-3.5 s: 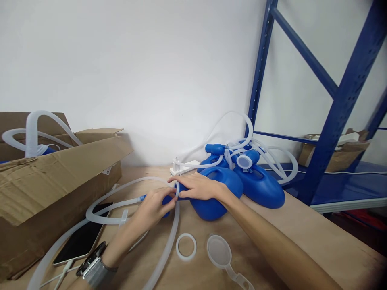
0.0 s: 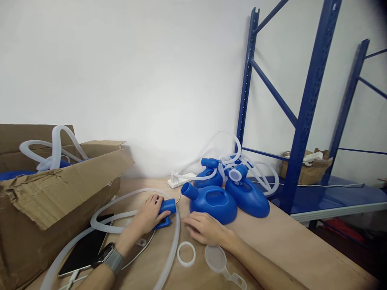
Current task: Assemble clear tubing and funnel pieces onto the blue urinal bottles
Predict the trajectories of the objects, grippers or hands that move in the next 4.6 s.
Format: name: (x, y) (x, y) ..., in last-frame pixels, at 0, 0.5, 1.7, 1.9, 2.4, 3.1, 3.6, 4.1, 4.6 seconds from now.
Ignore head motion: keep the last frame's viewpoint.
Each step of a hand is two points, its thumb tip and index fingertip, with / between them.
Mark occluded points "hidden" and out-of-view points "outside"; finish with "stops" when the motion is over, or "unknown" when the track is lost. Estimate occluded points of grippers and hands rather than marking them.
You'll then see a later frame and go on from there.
blue funnel with handle: (166, 209) (168, 191) (197, 199) (196, 200) (197, 206) (196, 214) (194, 221) (197, 225) (168, 208)
white plastic ring: hidden hidden (169, 235) (169, 235) (169, 235) (169, 233) (182, 212) (183, 217) (168, 216)
long clear tubing: (176, 238) (176, 241) (182, 233) (186, 231) (190, 238) stops
left hand: (168, 210)/(165, 203) (165, 193)/(161, 181) (174, 216)/(174, 215) (178, 210)/(179, 204) (176, 205)/(169, 219) (167, 242)/(176, 228) (183, 220)/(184, 206) (187, 232)/(188, 220) (162, 191)/(163, 193)
right hand: (190, 228)/(180, 223) (182, 229)/(181, 199) (194, 213)/(192, 199) (192, 219)/(190, 198) (191, 223)/(188, 203) (199, 207)/(194, 198) (189, 217)/(184, 208) (189, 216)/(192, 220) (196, 210)/(193, 202)

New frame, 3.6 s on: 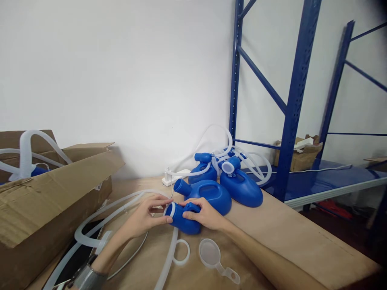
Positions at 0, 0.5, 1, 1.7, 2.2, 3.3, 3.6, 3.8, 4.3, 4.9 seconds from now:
blue funnel with handle: (184, 219) (189, 223) (159, 208) (152, 219) (152, 219) (152, 219) (152, 219) (152, 219) (152, 219) (159, 219)
white plastic ring: (171, 212) (172, 217) (157, 217) (136, 217) (136, 217) hidden hidden hidden hidden hidden
white plastic ring: (181, 252) (181, 252) (181, 252) (184, 215) (178, 214) (178, 186) (179, 187) (180, 187) (179, 189) (182, 185)
left hand: (174, 219)/(176, 204) (178, 231)/(180, 218) (152, 191)/(155, 192) (176, 228)/(185, 203) (176, 224)/(179, 201) (180, 194)/(178, 182) (181, 196)/(181, 191) (180, 198)/(176, 195) (180, 199)/(184, 182) (153, 233)/(159, 210)
right hand: (180, 216)/(176, 206) (180, 214)/(185, 217) (188, 207)/(185, 199) (187, 227)/(182, 208) (179, 232)/(175, 194) (204, 188)/(205, 182) (204, 188)/(205, 182) (204, 187)/(204, 181) (206, 187)/(206, 182) (202, 198)/(202, 197)

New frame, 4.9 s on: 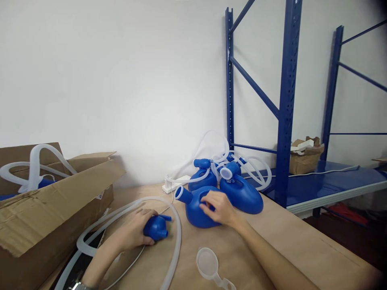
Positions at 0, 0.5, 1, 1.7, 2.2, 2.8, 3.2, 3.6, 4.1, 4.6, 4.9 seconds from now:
blue funnel with handle: (155, 228) (152, 213) (159, 216) (157, 213) (169, 223) (175, 227) (179, 230) (169, 234) (169, 232) (170, 235) (170, 235)
white plastic ring: hidden (170, 220) (177, 220) (178, 215) hidden hidden hidden hidden hidden hidden hidden
translucent lid with strap: (208, 263) (197, 252) (181, 272) (186, 223) (191, 217) (194, 214) (193, 216) (186, 227) (185, 233) (187, 237) (187, 238)
left hand: (150, 242)/(157, 218) (149, 213)/(149, 199) (158, 216)/(156, 204) (155, 216)/(153, 202) (170, 237)/(167, 211) (170, 245)/(174, 220) (172, 247)/(176, 218) (165, 223)/(171, 213) (161, 217)/(158, 210) (162, 218)/(158, 212) (164, 219)/(160, 214)
right hand: (199, 205)/(199, 204) (196, 260)/(195, 248) (195, 283)/(183, 256) (184, 217)/(185, 215) (189, 203)/(180, 203) (191, 195)/(177, 202) (186, 204)/(180, 206) (177, 221)/(173, 219) (181, 218)/(171, 211) (178, 217)/(175, 223) (173, 225)/(174, 217)

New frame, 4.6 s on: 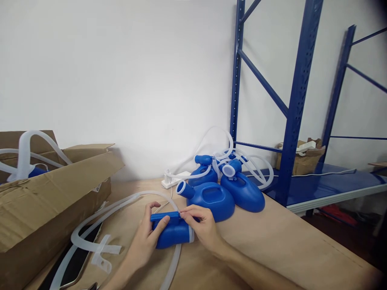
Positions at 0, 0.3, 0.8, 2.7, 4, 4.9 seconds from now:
blue funnel with handle: (172, 230) (172, 231) (172, 232) (161, 197) (161, 197) (156, 174)
long clear tubing: (177, 255) (177, 255) (177, 255) (177, 255) (193, 232) (158, 238)
left hand: (164, 213)/(159, 207) (166, 214)/(162, 209) (165, 215)/(162, 210) (121, 211)/(120, 211) (139, 192)/(141, 192) (128, 187)/(128, 199)
right hand: (182, 213)/(178, 219) (177, 221)/(177, 213) (180, 219)/(177, 212) (202, 198)/(201, 186) (202, 194)/(201, 185) (155, 171)/(154, 173)

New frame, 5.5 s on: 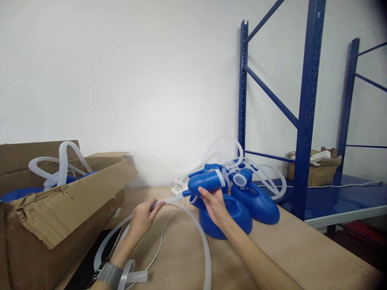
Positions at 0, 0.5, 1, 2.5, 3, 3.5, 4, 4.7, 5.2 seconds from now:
blue funnel with handle: (204, 182) (200, 189) (197, 192) (183, 194) (198, 213) (198, 217) (205, 208) (202, 211) (202, 212)
translucent lid with strap: (221, 178) (215, 184) (213, 186) (193, 182) (215, 214) (217, 221) (223, 213) (222, 216) (221, 218)
long clear tubing: (205, 242) (206, 248) (206, 249) (205, 259) (203, 245) (205, 253) stops
left hand: (161, 201)/(155, 212) (171, 208)/(170, 202) (171, 211)/(170, 209) (171, 213)/(170, 215) (171, 216)/(173, 221) (176, 219)/(180, 209) (175, 210)/(168, 220) (176, 208)/(179, 212) (175, 210)/(176, 221)
right hand: (199, 187)/(205, 174) (195, 195)/(201, 179) (189, 200)/(194, 184) (173, 204)/(183, 186) (219, 186)/(202, 188) (202, 227)/(198, 201) (208, 209)/(206, 198) (206, 215)/(203, 201) (205, 216)/(202, 202)

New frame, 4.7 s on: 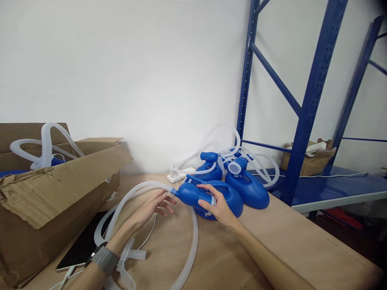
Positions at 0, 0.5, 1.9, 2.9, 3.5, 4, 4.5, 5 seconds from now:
blue funnel with handle: (195, 196) (194, 197) (191, 200) (189, 200) (214, 176) (222, 167) (189, 182) (174, 202)
translucent lid with strap: (213, 201) (213, 202) (209, 210) (206, 208) (233, 182) (242, 172) (203, 190) (178, 214)
long clear tubing: (195, 233) (195, 233) (196, 236) (194, 234) (192, 224) (195, 223) (194, 219) (158, 222)
left hand: (169, 192)/(173, 197) (168, 195)/(169, 204) (171, 201)/(164, 212) (168, 198)/(164, 208) (167, 203)/(169, 200) (164, 224)/(167, 211) (168, 198)/(160, 180) (159, 190)/(152, 176)
right hand: (198, 199)/(196, 187) (197, 200)/(195, 187) (195, 209)/(192, 192) (191, 207)/(191, 191) (222, 176)/(230, 167) (232, 167)/(249, 160) (191, 190)/(197, 174) (177, 224)/(178, 197)

